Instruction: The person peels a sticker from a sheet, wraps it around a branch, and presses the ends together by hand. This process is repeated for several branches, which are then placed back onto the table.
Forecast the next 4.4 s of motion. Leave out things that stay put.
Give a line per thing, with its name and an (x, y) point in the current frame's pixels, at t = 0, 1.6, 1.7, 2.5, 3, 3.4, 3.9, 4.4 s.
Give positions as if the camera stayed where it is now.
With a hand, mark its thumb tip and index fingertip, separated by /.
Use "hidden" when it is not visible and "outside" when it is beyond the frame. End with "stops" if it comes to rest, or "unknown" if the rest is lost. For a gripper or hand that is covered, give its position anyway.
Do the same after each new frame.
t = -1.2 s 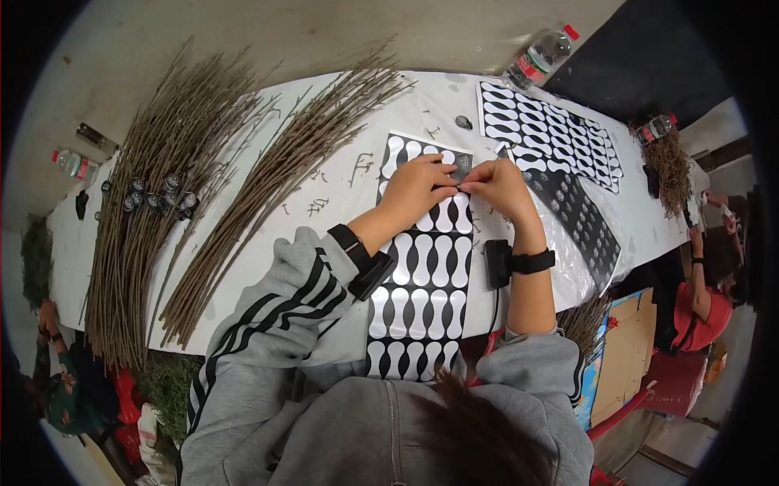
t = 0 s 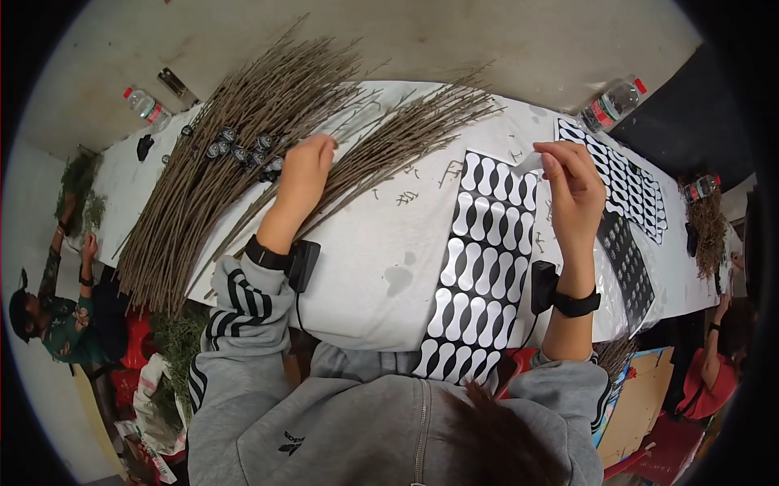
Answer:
black dumbbell-shaped sticker: (528, 163) (517, 136) (513, 138) (452, 156) (439, 165) (439, 162) (455, 176) (455, 173)
thin forked brown branch: hidden (436, 164) (436, 166) (450, 181) (436, 186) (440, 189) (454, 201) (457, 203)
left hand: (335, 151)/(335, 138) (431, 178)/(438, 157) (431, 179)/(438, 157) (442, 173)/(438, 160) (425, 161)/(425, 163) (426, 164)/(425, 168) (444, 173)/(443, 179) (438, 172)/(445, 177)
right hand: (547, 156)/(539, 148) (527, 140)/(505, 131) (522, 141)/(501, 133) (472, 161)/(470, 150) (462, 170)/(463, 156) (467, 173)/(461, 168) (488, 185)/(471, 179) (482, 180)/(468, 172)

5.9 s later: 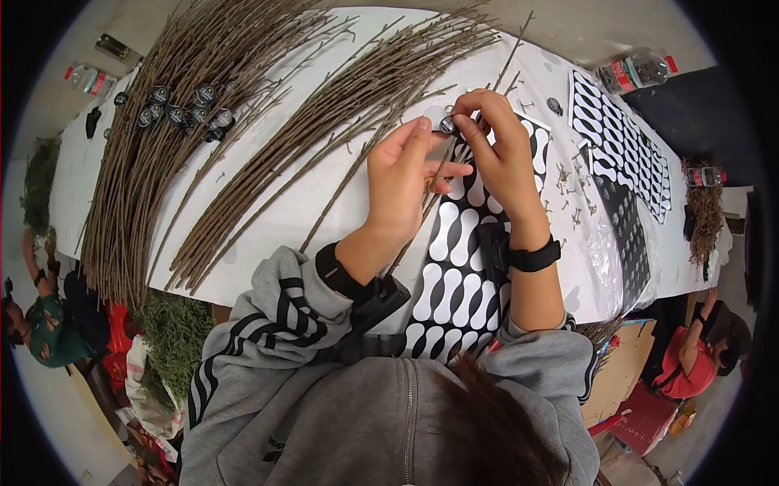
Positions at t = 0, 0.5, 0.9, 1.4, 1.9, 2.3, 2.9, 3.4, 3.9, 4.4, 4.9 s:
black dumbbell-shaped sticker: (449, 125) (446, 124) (447, 127) (447, 126) (443, 127) (442, 128) (439, 128) (441, 127) (440, 127) (442, 126) (490, 120)
thin forked brown branch: (447, 156) (447, 158) (449, 160) (444, 159) (444, 160) (443, 162) (443, 163) (443, 164) (443, 163) (448, 156) (464, 141)
left hand: (421, 118)/(431, 121) (418, 115)/(434, 121) (427, 124)/(443, 127) (424, 125)/(430, 130) (424, 121)/(435, 125) (422, 120)/(438, 127) (422, 124)/(432, 135) (421, 122)/(436, 129) (423, 124)/(440, 129) (440, 134)/(448, 135) (409, 105)/(424, 95)
right hand: (460, 120)/(461, 113) (460, 117)/(460, 108) (461, 117)/(460, 109) (470, 130)/(466, 125) (457, 121)/(458, 113) (456, 121)/(457, 112) (456, 123)/(458, 116) (456, 123)/(457, 114) (456, 122)/(458, 115) (457, 122)/(457, 114) (499, 118)/(494, 111)

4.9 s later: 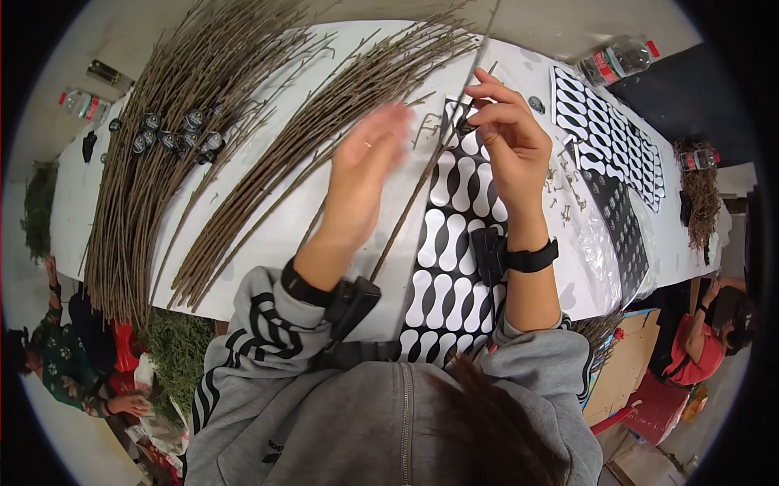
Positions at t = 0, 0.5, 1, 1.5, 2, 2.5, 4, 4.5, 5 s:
black dumbbell-shaped sticker: (465, 125) (467, 117) (467, 124) (458, 134) (477, 151) (490, 163) (510, 148) (465, 118) (449, 120)
thin forked brown branch: (441, 148) (421, 156) (404, 154) (407, 163) (418, 153) (438, 163) (464, 157) (412, 184) (384, 185)
left hand: (383, 119)/(399, 107) (430, 156)/(436, 152) (408, 152)/(414, 146) (409, 163)/(416, 161) (442, 152)/(458, 166) (466, 167)/(478, 172) (471, 175)/(475, 158) (403, 205)/(418, 203) (370, 223)/(380, 214)
right hand: (474, 122)/(467, 116) (496, 105)/(471, 103) (478, 125)/(462, 148) (461, 148)/(456, 168) (486, 154)/(476, 177) (499, 158)/(485, 184) (502, 144)/(488, 143) (472, 123)/(463, 123) (476, 116)/(451, 113)

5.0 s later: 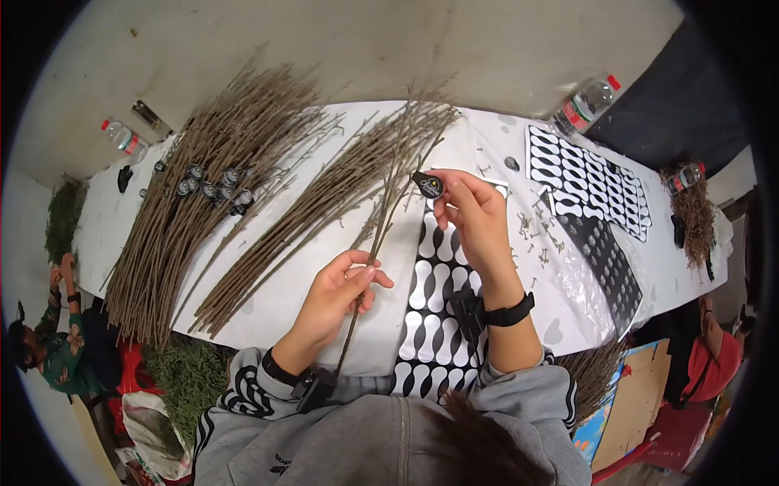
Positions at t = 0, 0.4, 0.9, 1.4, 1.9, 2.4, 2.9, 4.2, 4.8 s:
black dumbbell-shaped sticker: (428, 185) (268, 133) hidden hidden hidden hidden hidden hidden hidden
thin forked brown branch: (380, 237) (240, 187) hidden hidden hidden hidden hidden hidden hidden
used black-and-white sticker sheet: (450, 289) (450, 289) (450, 289) (450, 289) (453, 281) (447, 278) (536, 186) (582, 177) (582, 177)
left hand: (370, 268)/(379, 262) (233, 243)/(242, 225) (130, 234)/(126, 221) (181, 242)/(175, 226) (299, 270)/(299, 258) (417, 328)/(423, 291) (322, 294)/(320, 269) (292, 271)/(292, 261) (295, 277)/(295, 266)
right hand: (448, 180)/(430, 179) (458, 177)/(440, 174) (455, 176)/(439, 173) (462, 182)/(458, 170) (481, 225)/(481, 178) (484, 210)/(497, 175) (619, 181)/(623, 177) (580, 236)/(582, 227) (592, 264)/(595, 257)

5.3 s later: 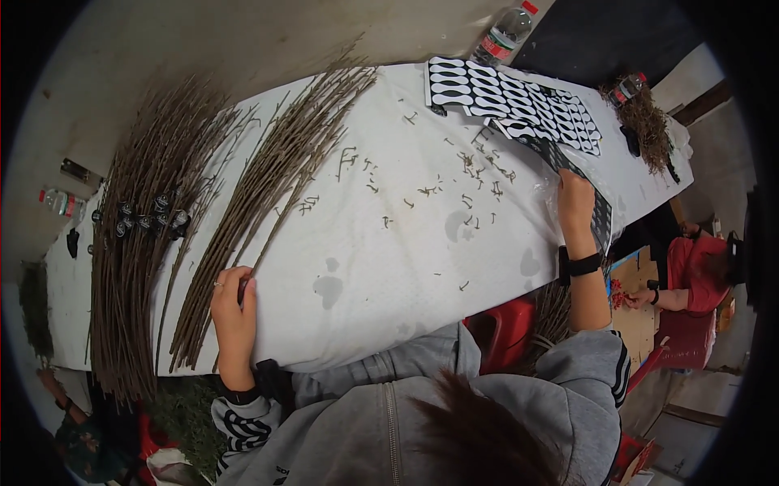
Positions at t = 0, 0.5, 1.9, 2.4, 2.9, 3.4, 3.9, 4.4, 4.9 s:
full black sticker sheet: (582, 185) (548, 165) (446, 185) (447, 199) (415, 208) (407, 213) stops
clear plastic bag of sticker sheets: (567, 194) (563, 196) (550, 194) stops
thin brown branch: (278, 225) (278, 225) (259, 240) (260, 235) (276, 270) stops
left hand: (250, 284)/(247, 273) (250, 283)/(247, 272) (229, 310)/(230, 302) (253, 273)/(263, 267) (297, 266)/(290, 236) (390, 314)/(392, 287) (399, 320)/(394, 298) (395, 317)/(389, 302) (396, 323)/(388, 310)
right hand: (564, 179)/(564, 179) (564, 181)/(562, 176) (504, 188)/(500, 153) (509, 222)/(507, 202) (454, 240)/(453, 218) (418, 315)/(410, 298) (419, 319)/(407, 300) (418, 313)/(411, 301) (418, 309)/(411, 296)

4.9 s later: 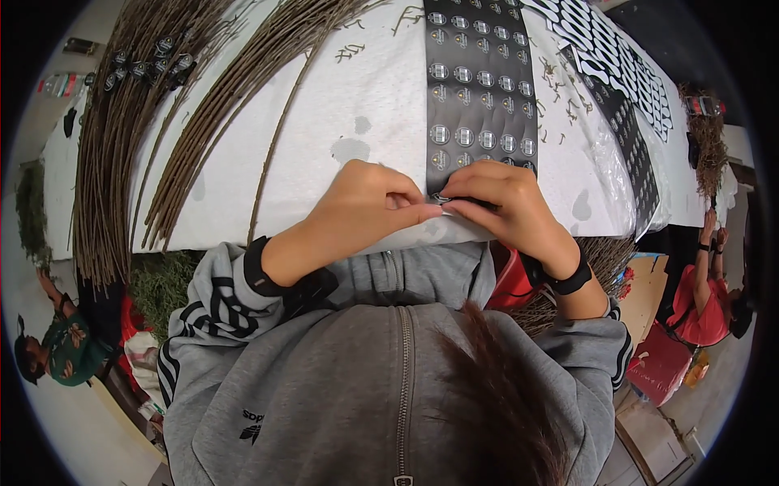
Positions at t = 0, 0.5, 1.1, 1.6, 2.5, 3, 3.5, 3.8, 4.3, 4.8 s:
black dumbbell-shaped sticker: (439, 194) (454, 188) (459, 155) (485, 126) outside outside outside outside outside (407, 3)
thin brown branch: (285, 107) (285, 107) (285, 107) (283, 58) (340, 21) (406, 3) outside outside (373, 5) (381, 14)
left hand: (426, 220)/(420, 202) (438, 197)/(441, 192) (424, 211)/(429, 203) (305, 80)/(302, 71) (339, 48)/(349, 41) (381, 47)/(381, 22) (387, 17)/(385, 5) outside outside/(378, 4) (382, 8)/(386, 16)
right hand: (457, 210)/(454, 192) (462, 203)/(464, 184) (484, 154)/(485, 154) (514, 121)/(500, 108) outside outside (424, 7)/outside (424, 10)/outside (422, 16)/(427, 0) (455, 36)/(435, 21)

